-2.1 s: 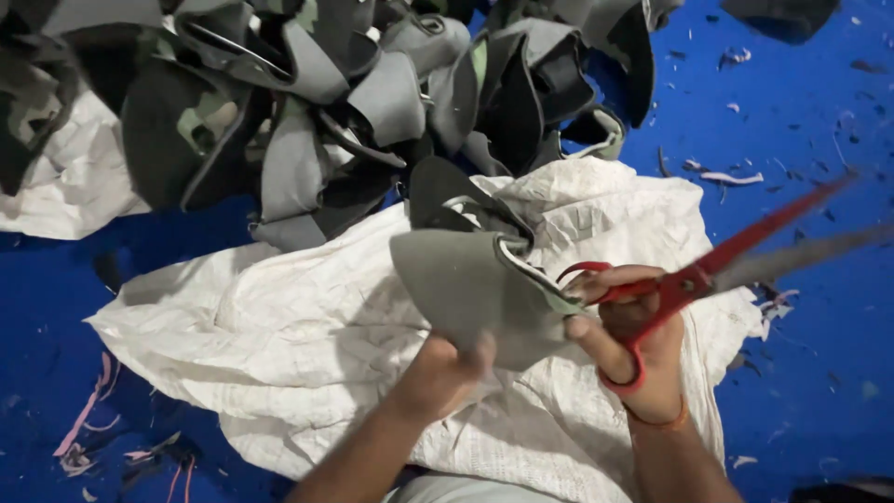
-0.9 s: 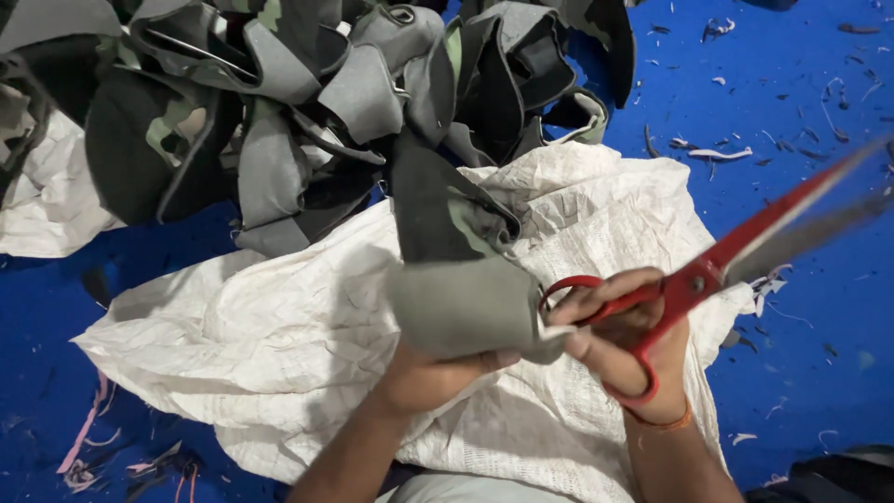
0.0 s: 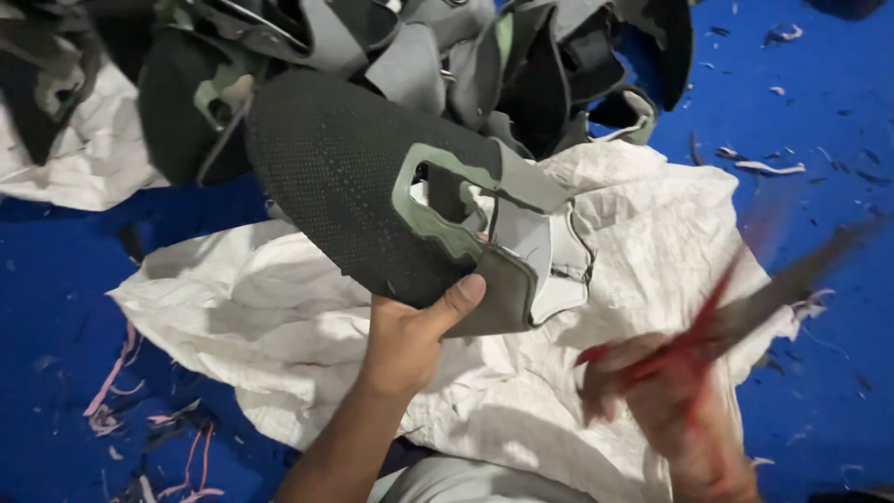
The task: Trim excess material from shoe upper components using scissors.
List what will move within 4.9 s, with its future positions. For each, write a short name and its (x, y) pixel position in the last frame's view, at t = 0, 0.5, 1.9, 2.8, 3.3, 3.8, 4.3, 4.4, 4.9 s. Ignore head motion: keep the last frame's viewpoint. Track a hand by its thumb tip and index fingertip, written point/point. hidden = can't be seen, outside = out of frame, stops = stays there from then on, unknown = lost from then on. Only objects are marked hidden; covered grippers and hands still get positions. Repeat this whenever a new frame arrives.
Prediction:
red-handled scissors: (698, 349) (561, 368) (793, 303) (732, 278) (689, 286) (581, 322) (553, 315) (551, 314) (559, 299)
black and olive shoe upper: (426, 210) (471, 212) (657, 242) hidden hidden hidden hidden hidden hidden
black and grey shoe upper with green trim: (491, 193) (491, 193) (491, 193) (475, 217) (526, 222) (495, 272) (499, 267) stops
grey and black shoe upper with pale green collar: (619, 119) (619, 119) (619, 119) (619, 119) (621, 137) (595, 162) (607, 143) stops
left hand: (478, 284)/(472, 249) (492, 321)/(487, 287) (726, 121)/(705, 86) (505, 248)/(511, 210) (543, 161)/(538, 162) (500, 277)/(496, 270) (504, 227)/(509, 228) (514, 235)/(515, 238) (512, 220)/(508, 215)
right hand: (681, 371)/(641, 354) (587, 452)/(535, 395) (710, 346)/(706, 295) (668, 303)/(670, 270) (633, 310)/(645, 283) (578, 368)/(548, 336) (616, 332)/(539, 355) (617, 325)/(542, 348) (622, 312)/(557, 333)

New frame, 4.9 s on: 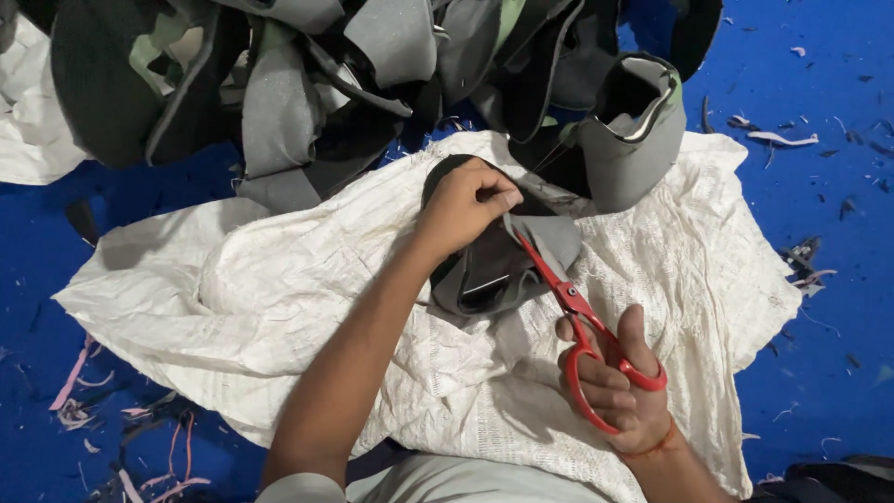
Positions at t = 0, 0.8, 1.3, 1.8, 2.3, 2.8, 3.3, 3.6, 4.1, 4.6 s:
red-handled scissors: (571, 293) (607, 272) (566, 256) (655, 229) (784, 322) (696, 310) (663, 331) (655, 339) (667, 351) outside
black and grey shoe upper with green trim: (499, 245) (498, 240) (493, 236) (486, 246) (651, 270) (635, 254) (641, 248) (650, 251) (655, 255) (647, 341)
left hand: (518, 199)/(512, 193) (511, 236)/(494, 236) (508, 285)/(506, 280) (445, 276)/(483, 252) (643, 260)/(653, 249) (626, 260)/(631, 255) (636, 255)/(626, 254) (611, 242)/(611, 244) (617, 183)/(610, 162) (732, 311)/(766, 260)
right hand: (638, 307)/(569, 332) (632, 296)/(585, 301) (573, 320)/(612, 276) (611, 312)/(611, 286) (709, 380)/(723, 328) (677, 364)/(670, 301) (649, 407)/(637, 378) (635, 389)/(631, 370) (654, 399)/(649, 377) (803, 373)/(877, 316)

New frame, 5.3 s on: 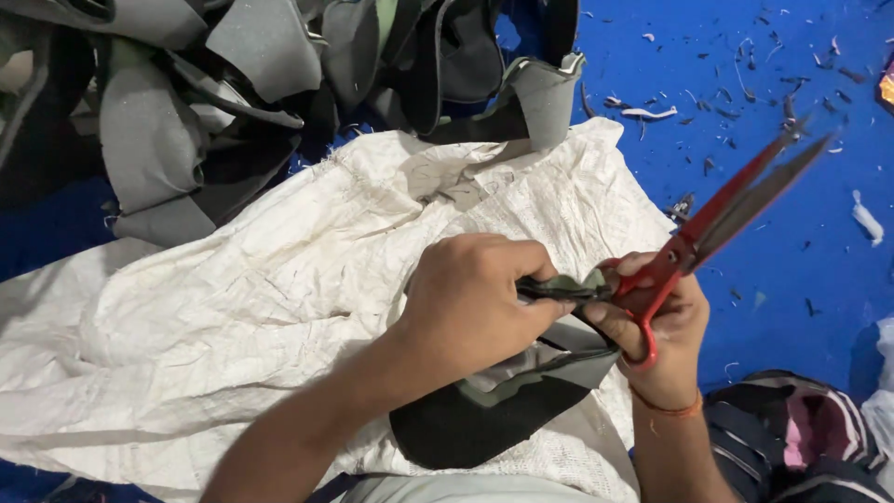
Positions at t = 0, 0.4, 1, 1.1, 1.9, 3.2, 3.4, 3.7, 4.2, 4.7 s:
red-handled scissors: (675, 256) (668, 241) (670, 242) (683, 248) (629, 276) (671, 276) (564, 408) (540, 394) (511, 377) (494, 380)
black and grey shoe upper with green trim: (506, 363) (506, 364) (529, 369) (535, 373) (499, 311) (404, 243) (382, 231) (379, 233) (390, 216) (402, 233)
left hand: (565, 310)/(548, 294) (548, 305)/(530, 283) (543, 292)/(556, 268) (548, 294)/(558, 274) (528, 306)/(533, 299) (461, 272)/(400, 192) (431, 261)/(359, 182) (426, 273)/(359, 188) (410, 290)/(392, 228) (398, 298)/(385, 216)
right hand: (589, 310)/(623, 273) (589, 307)/(620, 268) (599, 317)/(615, 273) (600, 319)/(622, 275) (567, 285)/(599, 264) (612, 316)/(612, 273) (568, 426)/(554, 380) unknown

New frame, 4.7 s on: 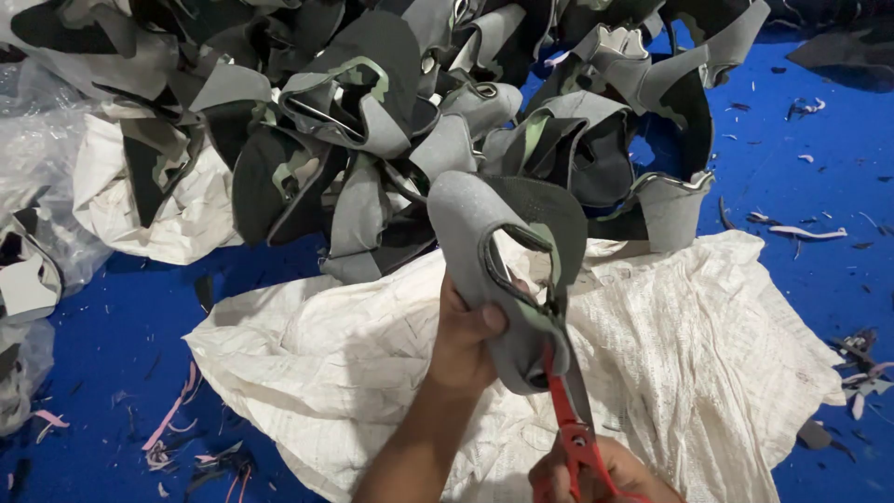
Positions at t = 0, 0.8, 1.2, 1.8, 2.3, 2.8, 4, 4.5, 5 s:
red-handled scissors: (578, 436) (579, 435) (588, 430) (634, 365) (641, 290) (680, 281) (611, 320) (560, 325) (601, 336)
black and grey shoe upper with green trim: (506, 272) (510, 280) (520, 288) (471, 273) (487, 284) (535, 327) (571, 356) (563, 297) (535, 321)
left hand: (493, 310)/(494, 258) (489, 335)/(499, 263) (509, 349)/(515, 255) (509, 293)/(466, 242) (490, 359)/(510, 321) (428, 376)/(499, 330) (504, 344)/(521, 326) unknown
right hand: (586, 488)/(574, 499) (598, 483)/(564, 477) (621, 474)/(574, 475) (604, 434)/(587, 377) (605, 339)/(602, 297) (612, 352)/(616, 307) (616, 365)/(629, 319) (567, 355)/(583, 319) (572, 351)/(613, 326)

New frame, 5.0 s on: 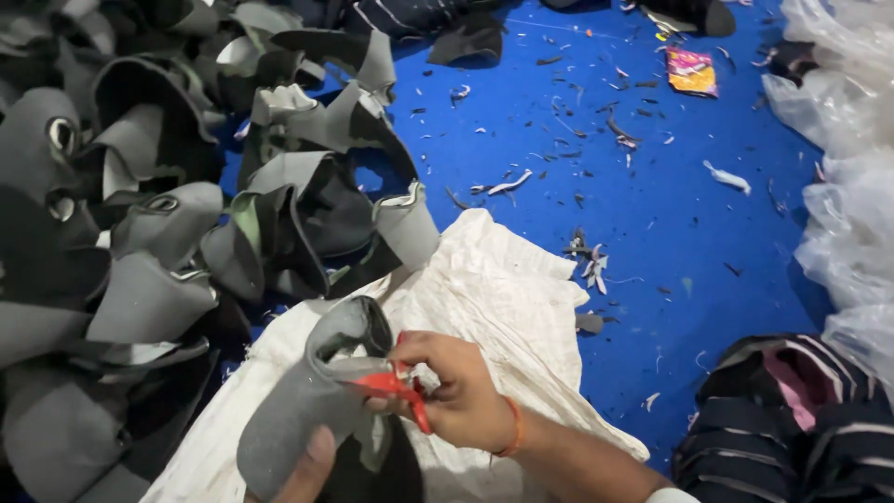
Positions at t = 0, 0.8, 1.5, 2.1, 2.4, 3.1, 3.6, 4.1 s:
red-handled scissors: (388, 381) (454, 340) (376, 475) (387, 438) (406, 412) (397, 436) (402, 440) (441, 355)
black and grey shoe upper with green trim: (328, 405) (302, 403) (327, 382) (316, 378) (273, 414) (261, 441) (257, 445) (285, 381)
left hand: outside/(296, 433) (278, 394)/(236, 358) (212, 429)/(216, 361) (240, 433)/(242, 355) (228, 438)/(221, 369) (252, 442)/(248, 400) (252, 450)/(246, 405) (333, 458)/(312, 414)
right hand: (373, 412)/(391, 366) (416, 399)/(423, 353) (454, 451)/outside (470, 447)/(414, 487) (442, 463)/(424, 459) (477, 439)/(421, 495) (477, 450)/(421, 482) (436, 445)/(399, 399)

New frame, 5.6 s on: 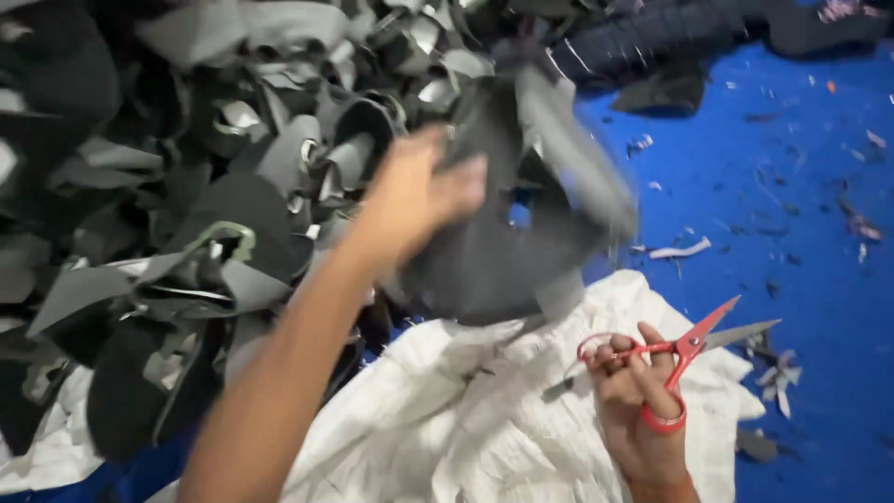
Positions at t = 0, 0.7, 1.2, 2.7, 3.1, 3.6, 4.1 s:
red-handled scissors: (690, 344) (648, 326) (642, 316) (786, 386) (585, 354) (616, 476) (589, 479)
grey and black shoe upper with white padded lining: (249, 298) (249, 298) (241, 344) (521, 344) (610, 384) (543, 366) (538, 357)
left hand: (471, 196)/(452, 148) (351, 290)/(322, 257) (313, 315)/(311, 306) (466, 361)/(457, 357) (556, 421)/(558, 421) (548, 372)/(542, 374) (553, 365)/(543, 367)
right hand: (634, 358)/(640, 322) (607, 351)/(605, 322) (612, 340)/(615, 324) (683, 379)/(725, 353) (587, 382)/(606, 357) outside/(588, 470) outside

